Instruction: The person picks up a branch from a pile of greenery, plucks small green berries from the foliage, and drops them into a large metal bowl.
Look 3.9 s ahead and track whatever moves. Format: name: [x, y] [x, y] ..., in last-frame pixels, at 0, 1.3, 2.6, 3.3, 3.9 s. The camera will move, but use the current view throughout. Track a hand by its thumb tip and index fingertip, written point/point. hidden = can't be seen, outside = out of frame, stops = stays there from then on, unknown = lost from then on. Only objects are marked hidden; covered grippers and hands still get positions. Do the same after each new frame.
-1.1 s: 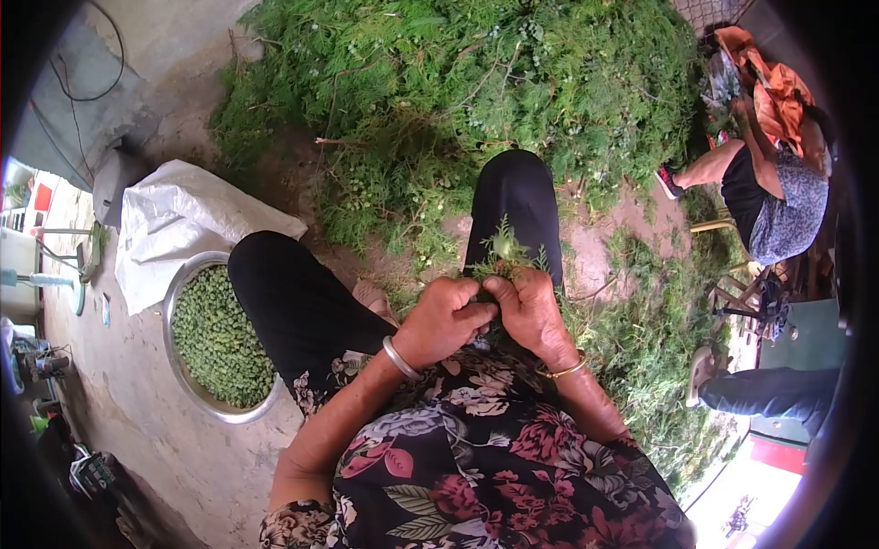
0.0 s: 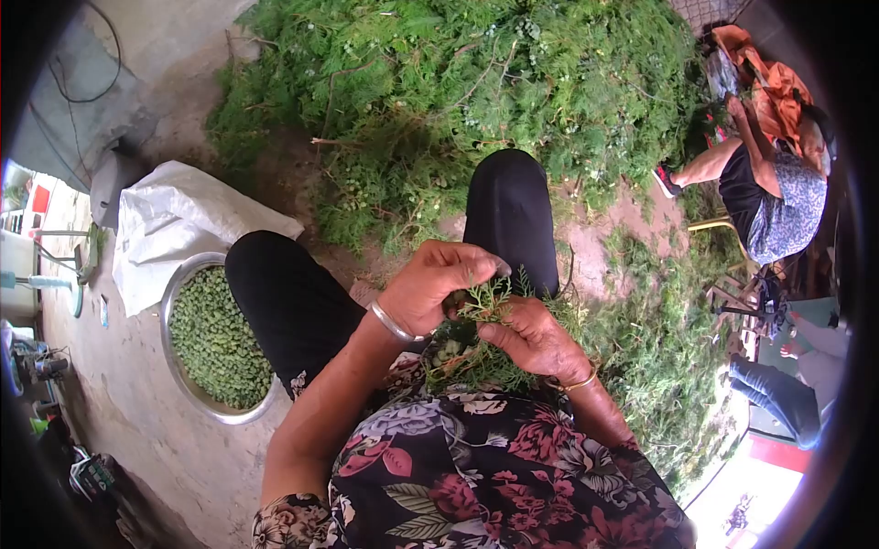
green cypress sprig: [483, 329] [498, 305] [503, 300] [495, 310] [503, 298]
left hand: [489, 262]/[500, 266] [381, 305]/[377, 260] [358, 299]/[385, 297] [459, 277]/[471, 303] [324, 276]/[361, 286]
right hand: [479, 334]/[480, 324] [508, 287]/[503, 285] [500, 281]/[496, 272] [468, 309]/[466, 277] [511, 276]/[516, 261]

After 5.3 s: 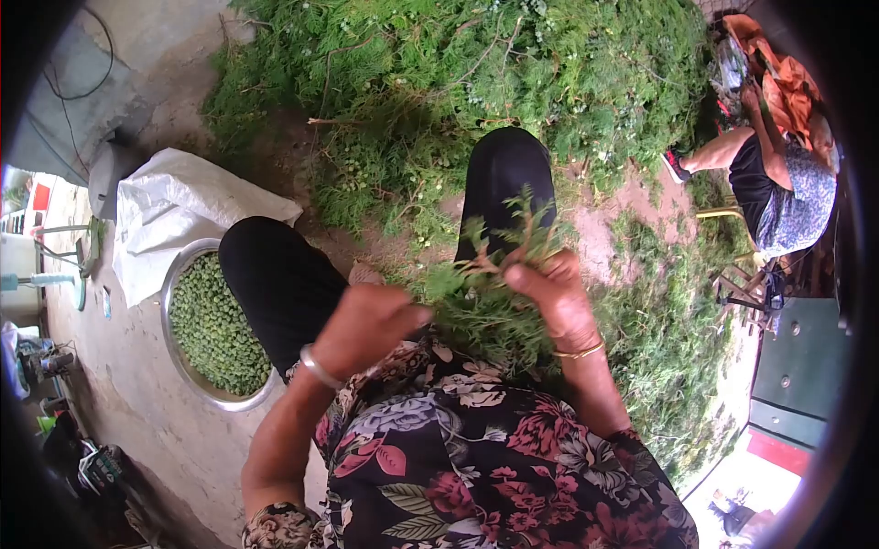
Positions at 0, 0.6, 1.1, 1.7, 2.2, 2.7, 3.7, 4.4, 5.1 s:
green cypress sprig: [500, 288] [511, 289] [507, 289] [529, 275] [522, 277] [506, 283] [508, 271] [504, 268] [489, 275]
left hand: [422, 315]/[405, 320] [496, 305]/[485, 292] [466, 307]/[465, 286] [189, 300]/[188, 302] [493, 308]/[479, 291] [472, 261]/[474, 248] [487, 284]/[477, 240] [474, 248]/[486, 242] [470, 285]/[478, 264]
right hand: [505, 270]/[506, 266] [520, 264]/[518, 257] [505, 277]/[505, 273] [565, 228]/[574, 238] [521, 262]/[538, 259] [515, 276]/[522, 276] [512, 256]/[511, 251] [508, 263]/[507, 253] [494, 279]/[505, 272]

